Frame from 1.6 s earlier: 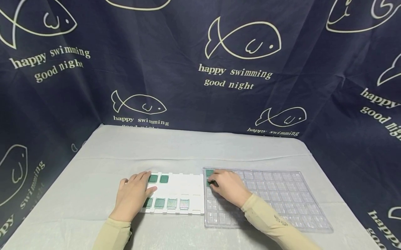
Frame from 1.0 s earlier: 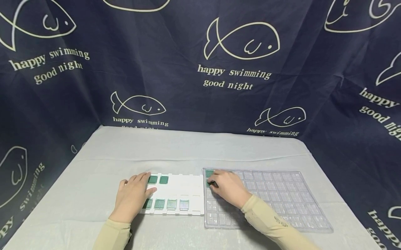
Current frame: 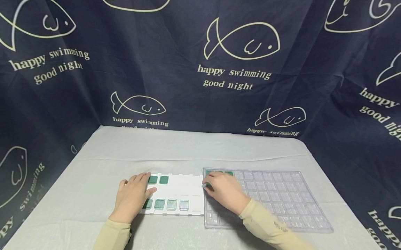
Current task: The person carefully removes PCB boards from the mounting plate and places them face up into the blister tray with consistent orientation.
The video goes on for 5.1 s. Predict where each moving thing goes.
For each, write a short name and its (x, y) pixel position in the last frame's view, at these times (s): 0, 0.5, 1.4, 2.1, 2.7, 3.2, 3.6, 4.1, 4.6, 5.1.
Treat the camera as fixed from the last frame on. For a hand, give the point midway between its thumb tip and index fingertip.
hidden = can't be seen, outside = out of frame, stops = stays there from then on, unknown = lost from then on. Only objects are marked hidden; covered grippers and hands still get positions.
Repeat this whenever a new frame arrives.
green square PCB: (184, 205) (184, 205) (184, 205) (184, 205) (185, 204) (189, 202) (198, 194) (215, 185) (221, 185) (221, 184)
right hand: (208, 188) (196, 197) (188, 208) (188, 208) (189, 205) (191, 203) (200, 196) (216, 188) (224, 188) (224, 188)

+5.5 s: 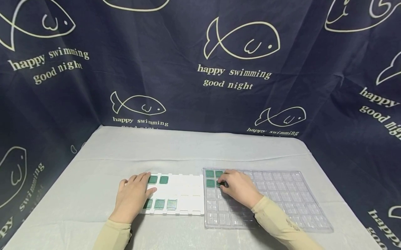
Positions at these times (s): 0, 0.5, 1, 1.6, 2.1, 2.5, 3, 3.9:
right hand: (224, 186) (223, 185) (223, 186) (222, 187) (209, 189) (196, 194) (181, 203) (175, 208)

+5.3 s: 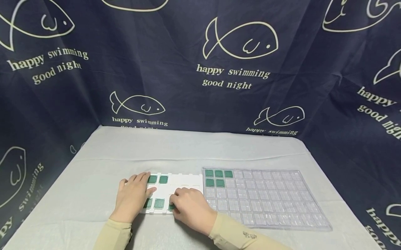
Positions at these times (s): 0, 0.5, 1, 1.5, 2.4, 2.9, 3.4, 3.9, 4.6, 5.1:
green square PCB: (172, 205) (180, 204) (203, 193) (224, 185) (231, 184) (230, 183) (230, 183) (230, 183) hidden hidden
right hand: (177, 207) (185, 205) (205, 195) (225, 189) (235, 187) (234, 185) (235, 186) (235, 186) (227, 185) (211, 186)

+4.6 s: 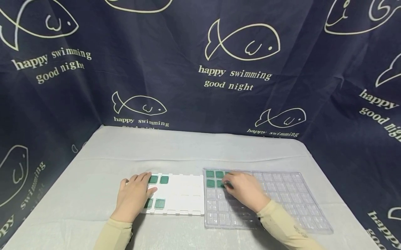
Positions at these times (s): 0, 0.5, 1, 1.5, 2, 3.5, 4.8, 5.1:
green square PCB: (160, 203) (160, 203) (160, 203) (160, 203) (159, 203) (159, 204) (189, 193) (198, 191)
right hand: (228, 186) (212, 187) (197, 190) (176, 194) (165, 203) (165, 207) (191, 196) (201, 193)

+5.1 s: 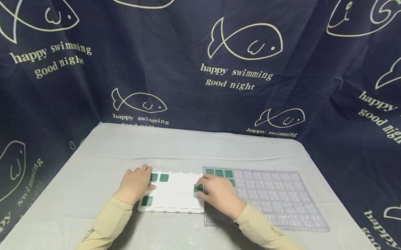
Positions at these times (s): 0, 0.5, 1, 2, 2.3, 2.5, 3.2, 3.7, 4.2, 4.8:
green square PCB: (199, 189) (210, 188) (212, 192) (211, 191) (211, 191) (211, 191) (210, 191) hidden hidden hidden
right hand: (201, 191) (212, 191) (213, 195) (212, 193) (213, 193) (213, 193) (213, 191) (206, 188) (187, 180) (168, 179)

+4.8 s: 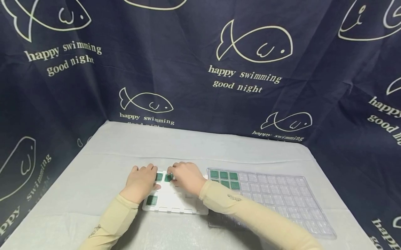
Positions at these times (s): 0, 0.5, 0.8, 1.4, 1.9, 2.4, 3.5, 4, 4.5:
green square PCB: (169, 178) (168, 178) (168, 177) (169, 178) (173, 179) (181, 179) (216, 188) (228, 196) (228, 196)
right hand: (173, 179) (172, 181) (172, 181) (174, 181) (177, 181) (183, 182) (218, 192) (231, 199) (230, 199)

